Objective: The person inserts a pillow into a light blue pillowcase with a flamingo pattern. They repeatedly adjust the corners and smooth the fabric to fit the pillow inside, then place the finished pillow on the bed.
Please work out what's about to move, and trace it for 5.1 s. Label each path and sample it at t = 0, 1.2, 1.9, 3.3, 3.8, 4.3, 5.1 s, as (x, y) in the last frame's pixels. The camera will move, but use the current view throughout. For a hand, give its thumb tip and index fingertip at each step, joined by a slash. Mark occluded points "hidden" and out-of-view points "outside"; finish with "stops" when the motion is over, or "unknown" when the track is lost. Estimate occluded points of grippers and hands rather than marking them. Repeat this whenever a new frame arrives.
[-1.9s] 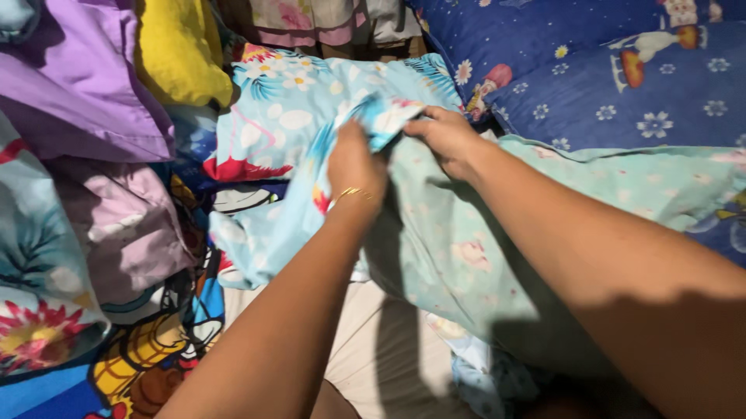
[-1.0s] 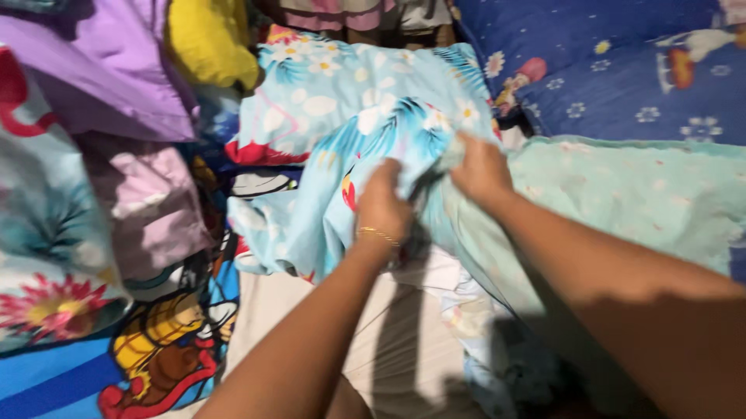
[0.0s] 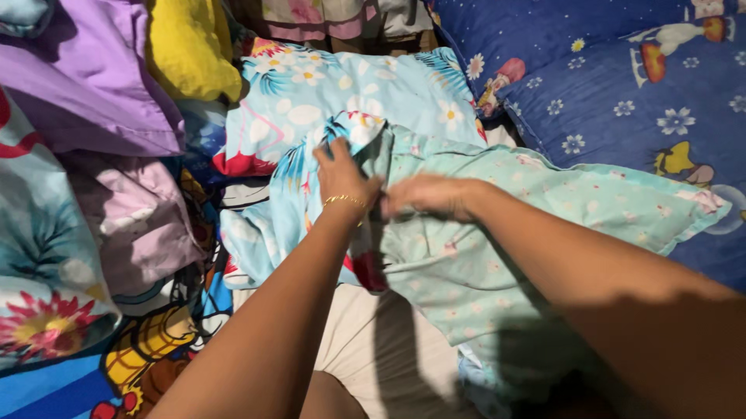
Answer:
mint green patterned pillow: (501, 244) (498, 259) (466, 259) (558, 152) (660, 93) (583, 141) (723, 147)
light blue flamingo pillowcase: (297, 209) (325, 155) (318, 169) (387, 98) (504, 41) (462, 119) (507, 111)
left hand: (377, 178)/(342, 139) (498, 60)/(496, 57) (358, 213)/(330, 224) outside outside (525, 94)/(506, 98) (605, 137)/(593, 138)
right hand: (393, 209)/(390, 203) (402, 162)/(398, 153) (458, 208)/(473, 165) outside (697, 0)/outside (670, 101)/(699, 104) outside

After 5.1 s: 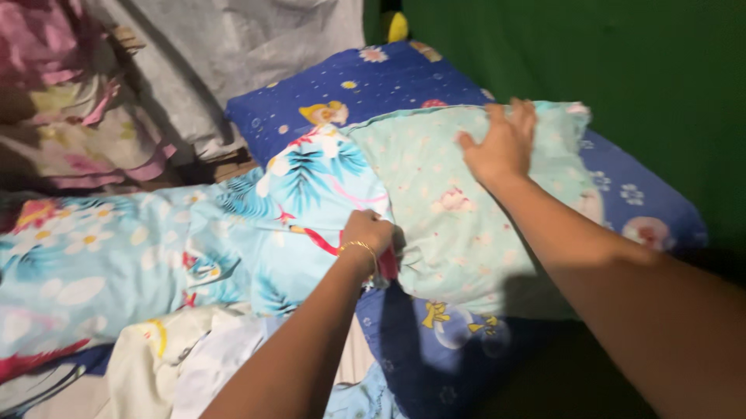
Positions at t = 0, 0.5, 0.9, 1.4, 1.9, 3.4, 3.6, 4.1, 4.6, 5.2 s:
mint green patterned pillow: (472, 209) (482, 242) (468, 259) (503, 234) (490, 242) (470, 232) (473, 218) (464, 220) (472, 207) (422, 209)
light blue flamingo pillowcase: (297, 221) (278, 239) (257, 241) (268, 240) (264, 198) (298, 193) (301, 189) (278, 199) (312, 186) (263, 223)
left hand: (385, 224)/(382, 223) (353, 197)/(319, 191) (294, 199)/(288, 202) (316, 194)/(308, 200) (355, 87)/(356, 78) (325, 265)/(312, 265) (374, 235)/(367, 239) (338, 140)/(342, 143) (396, 173)/(371, 116) (300, 150)/(283, 145)
right hand: (461, 141)/(493, 108) (410, 252)/(430, 179) (393, 232)/(418, 184) (383, 219)/(386, 190) (348, 155)/(344, 140) (433, 131)/(439, 115) (426, 90)/(433, 79) (398, 243)/(382, 159) (427, 115)/(422, 93) (440, 286)/(388, 218)

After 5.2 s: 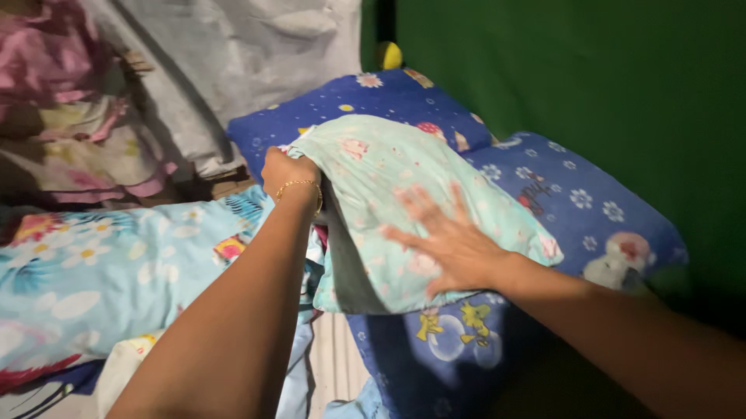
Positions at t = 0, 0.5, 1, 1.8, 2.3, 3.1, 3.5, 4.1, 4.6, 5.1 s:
mint green patterned pillow: (414, 215) (360, 169) (437, 210) (401, 235) (419, 241) (414, 188) (439, 215) (451, 208) (424, 215) (424, 234)
light blue flamingo pillowcase: (262, 227) (278, 257) (232, 238) (234, 257) (232, 254) (250, 211) (256, 232) (261, 232) (260, 222) (264, 258)
left hand: (300, 159)/(285, 154) (261, 112)/(260, 92) (368, 146)/(369, 125) (289, 230)/(273, 229) (341, 184)/(325, 192) (325, 158)/(317, 143) (351, 160)/(351, 153) (346, 217)/(323, 196) (359, 185)/(354, 184) (313, 193)/(314, 203)
right hand: (430, 289)/(382, 222) (401, 138)/(389, 118) (519, 154)/(528, 165) (404, 211)/(387, 184) (388, 246)/(384, 191) (413, 90)/(432, 71) (417, 194)/(428, 139) (390, 193)/(383, 178) (352, 157)/(348, 145) (358, 196)/(351, 186)

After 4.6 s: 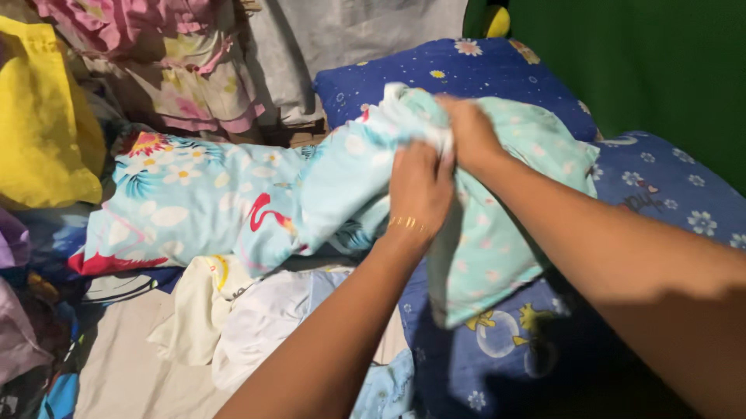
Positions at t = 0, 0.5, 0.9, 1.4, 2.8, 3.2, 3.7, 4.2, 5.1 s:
mint green patterned pillow: (501, 209) (497, 230) (484, 235) (483, 240) (480, 206) (461, 223) (428, 266) (465, 74) (501, 179)
light blue flamingo pillowcase: (332, 192) (328, 228) (323, 232) (323, 237) (311, 199) (331, 220) (303, 232) (312, 132) (338, 188)
left hand: (439, 168)/(432, 166) (385, 170)/(382, 180) (382, 200)/(371, 192) (385, 198)/(377, 198) (400, 79)/(402, 72) (404, 177)/(395, 175) (352, 219)/(332, 213) (388, 88)/(385, 72) (384, 181)/(360, 180)
right hand: (432, 137)/(430, 124) (431, 180)/(424, 167) (465, 214)/(500, 144) (462, 217)/(511, 153) (434, 164)/(426, 125) (474, 169)/(511, 119) (450, 251)/(463, 193) (514, 44)/(527, 12) (432, 215)/(439, 152)

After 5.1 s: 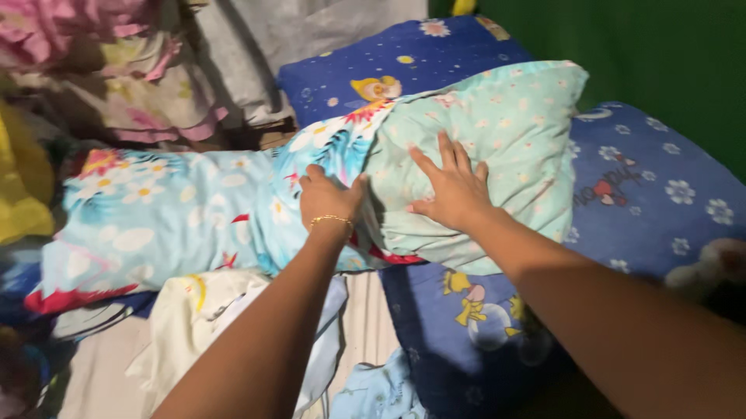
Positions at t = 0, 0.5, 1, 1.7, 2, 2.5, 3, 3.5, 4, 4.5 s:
mint green patterned pillow: (478, 169) (507, 197) (462, 199) (464, 206) (450, 208) (402, 242) (397, 213) (287, 157) (255, 137) (249, 146)
light blue flamingo pillowcase: (309, 192) (344, 185) (313, 217) (337, 210) (344, 224) (314, 235) (312, 250) (244, 249) (265, 250) (278, 243)
left hand: (357, 181)/(331, 182) (474, 119)/(468, 117) (391, 206)/(381, 191) (376, 139)/(371, 140) (368, 99)/(365, 112) (299, 38)/(307, 59) (342, 124)/(322, 107) (104, 103)/(64, 80) (174, 101)/(168, 100) (211, 142)/(157, 130)
right hand: (410, 212)/(412, 145) (447, 138)/(419, 146) (464, 132)/(517, 80) (480, 176)/(556, 156) (454, 173)/(461, 178) (347, 186)/(346, 170) (358, 143)/(352, 104) (370, 168)/(366, 188) (315, 110)/(291, 121) (332, 147)/(326, 149)

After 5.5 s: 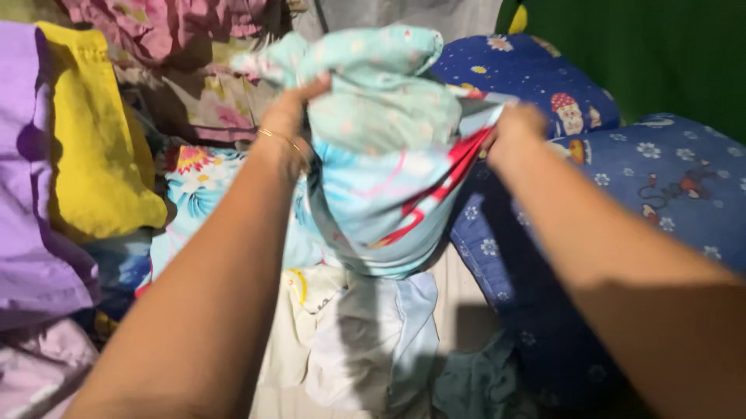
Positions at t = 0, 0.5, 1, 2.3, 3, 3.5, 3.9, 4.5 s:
mint green patterned pillow: (373, 99) outside (317, 20) hidden hidden hidden hidden hidden
light blue flamingo pillowcase: (385, 204) (357, 138) (345, 133) (371, 198) (378, 204) (356, 168) (384, 182) (393, 160)
left hand: (324, 78)/(321, 78) outside outside (333, 106)/(289, 106) (328, 119)/(324, 111) (338, 19)/(347, 6) (400, 137)/(401, 127) (347, 79)/(348, 76)
right hand: (500, 100)/(492, 105) outside outside/(526, 2) (430, 112)/(423, 125) (395, 163)/(406, 165) (398, 41)/(390, 55) (443, 40)/(431, 41) (479, 77)/(497, 57)

